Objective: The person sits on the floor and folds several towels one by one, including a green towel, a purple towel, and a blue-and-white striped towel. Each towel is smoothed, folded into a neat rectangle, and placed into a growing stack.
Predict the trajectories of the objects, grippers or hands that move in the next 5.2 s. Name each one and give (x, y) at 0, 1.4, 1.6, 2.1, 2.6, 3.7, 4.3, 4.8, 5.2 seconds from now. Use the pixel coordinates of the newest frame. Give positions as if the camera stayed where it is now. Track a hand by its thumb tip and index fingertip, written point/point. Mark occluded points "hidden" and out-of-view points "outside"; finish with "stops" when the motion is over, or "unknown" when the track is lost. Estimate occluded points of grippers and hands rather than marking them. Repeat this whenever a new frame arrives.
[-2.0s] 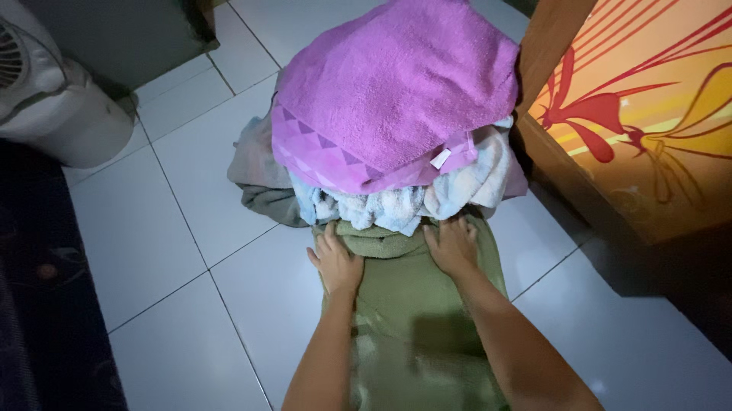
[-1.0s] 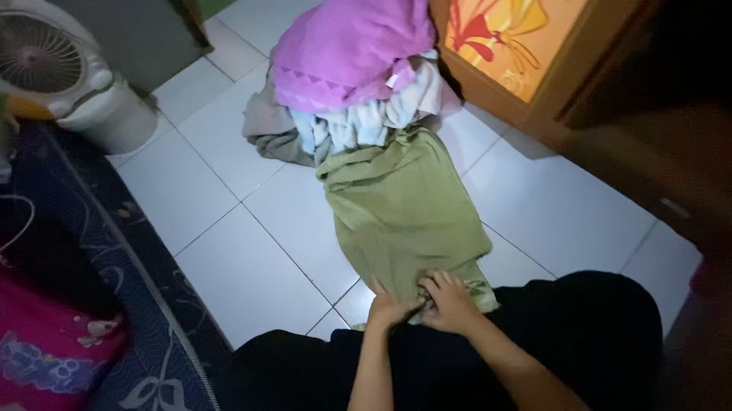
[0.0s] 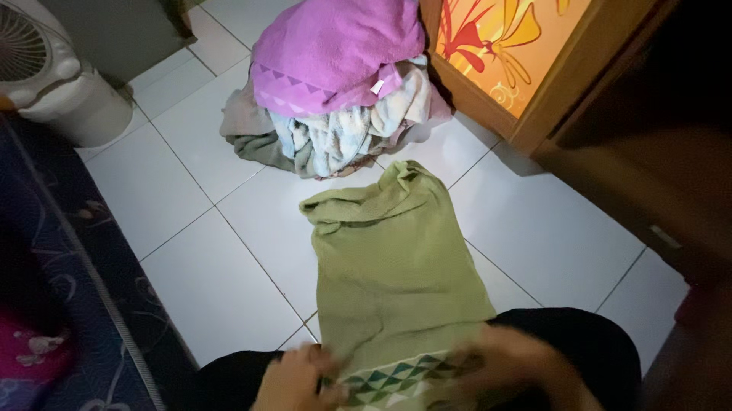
green towel: (398, 291) (383, 251) (388, 258) (392, 266) (386, 237) (385, 240) (386, 242) stops
left hand: (344, 394)/(339, 365) (335, 244)/(315, 230) (325, 258)/(305, 240) outside/(402, 361) (333, 265)/(327, 243) (351, 255)/(343, 239) (362, 275)/(370, 248) (380, 318)/(390, 275) (356, 308)/(367, 279)
right hand: (461, 382)/(454, 353) (392, 235)/(398, 209) (403, 245)/(406, 219) (458, 403)/(425, 351) (447, 243)/(443, 230) (439, 248)/(435, 230) (424, 271)/(401, 249) (412, 300)/(393, 272) (445, 295)/(419, 278)

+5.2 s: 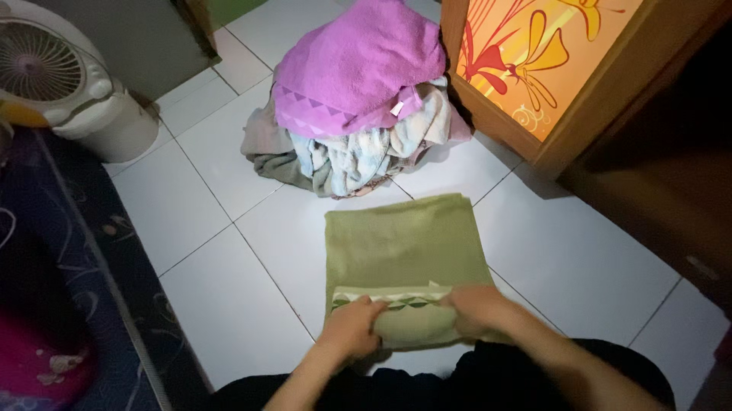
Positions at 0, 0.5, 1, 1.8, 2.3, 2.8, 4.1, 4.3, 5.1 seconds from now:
green towel: (407, 272) (400, 246) (389, 237) (389, 249) (386, 264) (318, 258) (205, 246) stops
purple towel: (358, 71) (358, 71) (358, 71) (358, 71) (358, 71) (358, 71) (358, 71) (358, 71) (391, 120)
left hand: (371, 337)/(383, 306) (346, 247)/(341, 229) (398, 275)/(373, 254) (404, 272)/(393, 243) (387, 291)/(369, 262) (312, 281)/(301, 255) (294, 265)/(279, 244) (350, 211)/(339, 184) (411, 183)/(410, 174)
right hand: (466, 328)/(438, 308) (443, 241)/(432, 219) (424, 239)/(425, 215) (402, 253)/(402, 232) (415, 298)/(422, 261) (355, 280)/(360, 244) (375, 255)/(369, 230) (404, 246)/(416, 214) (451, 165)/(432, 172)

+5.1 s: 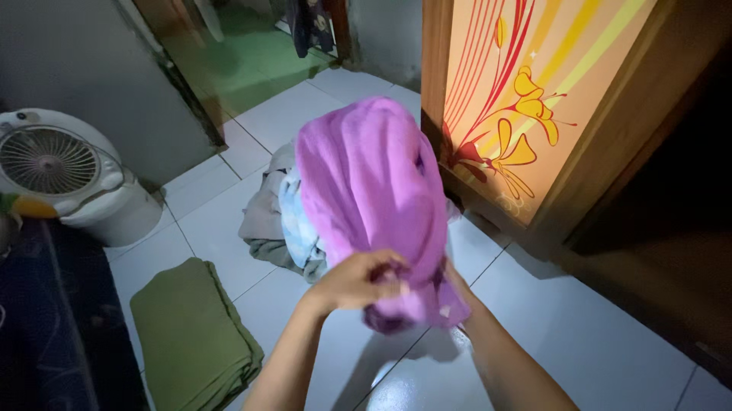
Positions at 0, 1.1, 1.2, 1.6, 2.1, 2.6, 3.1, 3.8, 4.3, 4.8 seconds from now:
purple towel: (377, 211) (374, 198) (389, 191) (458, 320) (445, 334) (443, 329) (439, 322) (445, 338) (437, 328) (416, 293)
left hand: (395, 280)/(395, 269) (311, 133)/(328, 138) (347, 162)/(373, 151) (413, 232)/(411, 235) (394, 254)/(387, 254) (429, 389)/(409, 346) (426, 354)/(420, 341) (372, 235)/(381, 230) (364, 262)/(355, 244) (216, 284)/(212, 273)
right hand: (439, 249)/(423, 254) (429, 242)/(421, 247) (446, 226)/(432, 233) (452, 256)/(436, 256) (407, 260)/(402, 259) (428, 314)/(418, 300) (437, 339)/(422, 319) (420, 242)/(409, 238) (461, 241)/(456, 229) (603, 211)/(600, 212)

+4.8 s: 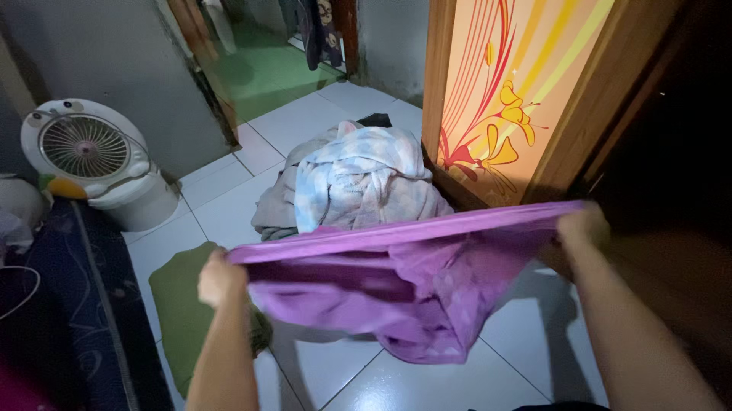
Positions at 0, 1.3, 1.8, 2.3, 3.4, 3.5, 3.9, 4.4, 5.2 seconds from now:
purple towel: (412, 274) (396, 314) (404, 315) (396, 319) (391, 315) (390, 315) (394, 301) (398, 257) (397, 239)
left hand: (234, 264)/(231, 254) (385, 280)/(378, 288) (389, 273)/(405, 280) (363, 244)/(364, 244) (385, 264)/(371, 239) (384, 260)/(368, 235) (374, 228)/(373, 224) (361, 260)/(365, 236) (213, 227)/(213, 210)
right hand: (572, 210)/(571, 212) (410, 262)/(402, 253) (400, 279)/(398, 278) (392, 282)/(396, 265) (389, 247)/(396, 239) (387, 242)/(395, 234) (383, 225)/(386, 212) (409, 135)/(421, 132) (581, 101)/(585, 99)

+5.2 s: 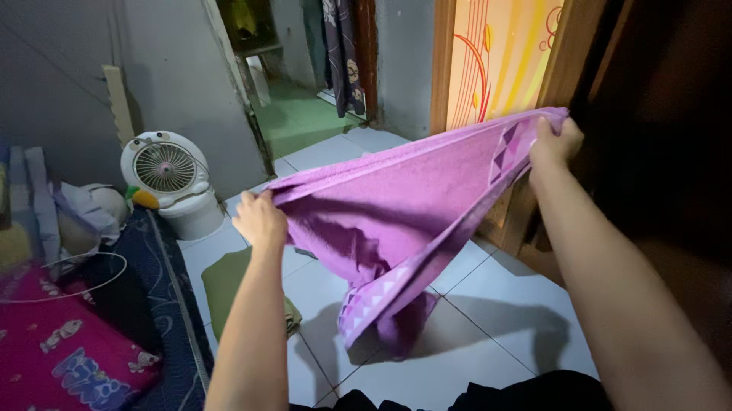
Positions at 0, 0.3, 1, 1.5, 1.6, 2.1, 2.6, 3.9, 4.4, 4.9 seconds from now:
purple towel: (406, 223) (402, 207) (390, 160) (399, 320) (397, 317) (387, 283) (392, 325) (386, 312) (385, 205) (414, 333)
left hand: (267, 210)/(268, 198) (219, 172)/(215, 170) (148, 75)/(113, 71) (265, 247)/(264, 251) (266, 248)/(264, 250) (342, 248)/(322, 227) (344, 335)/(324, 319) (287, 306)/(287, 319) (231, 201)/(241, 200) (293, 356)/(291, 365)
right hand: (544, 119)/(547, 118) (576, 88)/(581, 87) (685, 7)/(704, 1) (519, 214)/(525, 215) (514, 218)/(519, 222) (433, 230)/(444, 208) (426, 325)/(433, 306) (481, 280)/(479, 282) (544, 166)/(529, 164) (537, 339)/(549, 342)

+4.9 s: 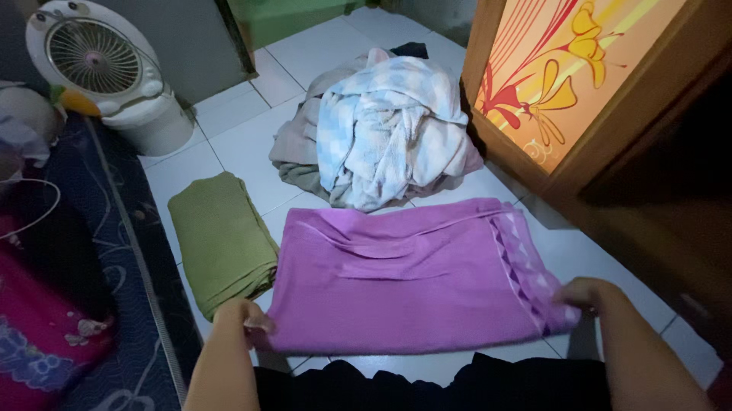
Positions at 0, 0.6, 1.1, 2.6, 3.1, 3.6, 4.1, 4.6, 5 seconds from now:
purple towel: (412, 277) (405, 293) (400, 295) (399, 284) (383, 281) (363, 288) (366, 285) (354, 276) (352, 289)
left hand: (279, 298)/(277, 305) (357, 268)/(362, 251) (321, 250)/(317, 244) (432, 288)/(422, 260) (423, 257)/(425, 252) (394, 276)/(379, 267) (400, 274)/(382, 256) (315, 263)/(302, 238) (309, 287)/(285, 280)
right hand: (544, 290)/(554, 291) (430, 253)/(417, 238) (479, 253)/(473, 236) (493, 267)/(534, 259) (476, 268)/(481, 249) (419, 267)/(413, 261) (429, 266)/(431, 251) (411, 251)/(418, 241) (397, 270)/(408, 257)

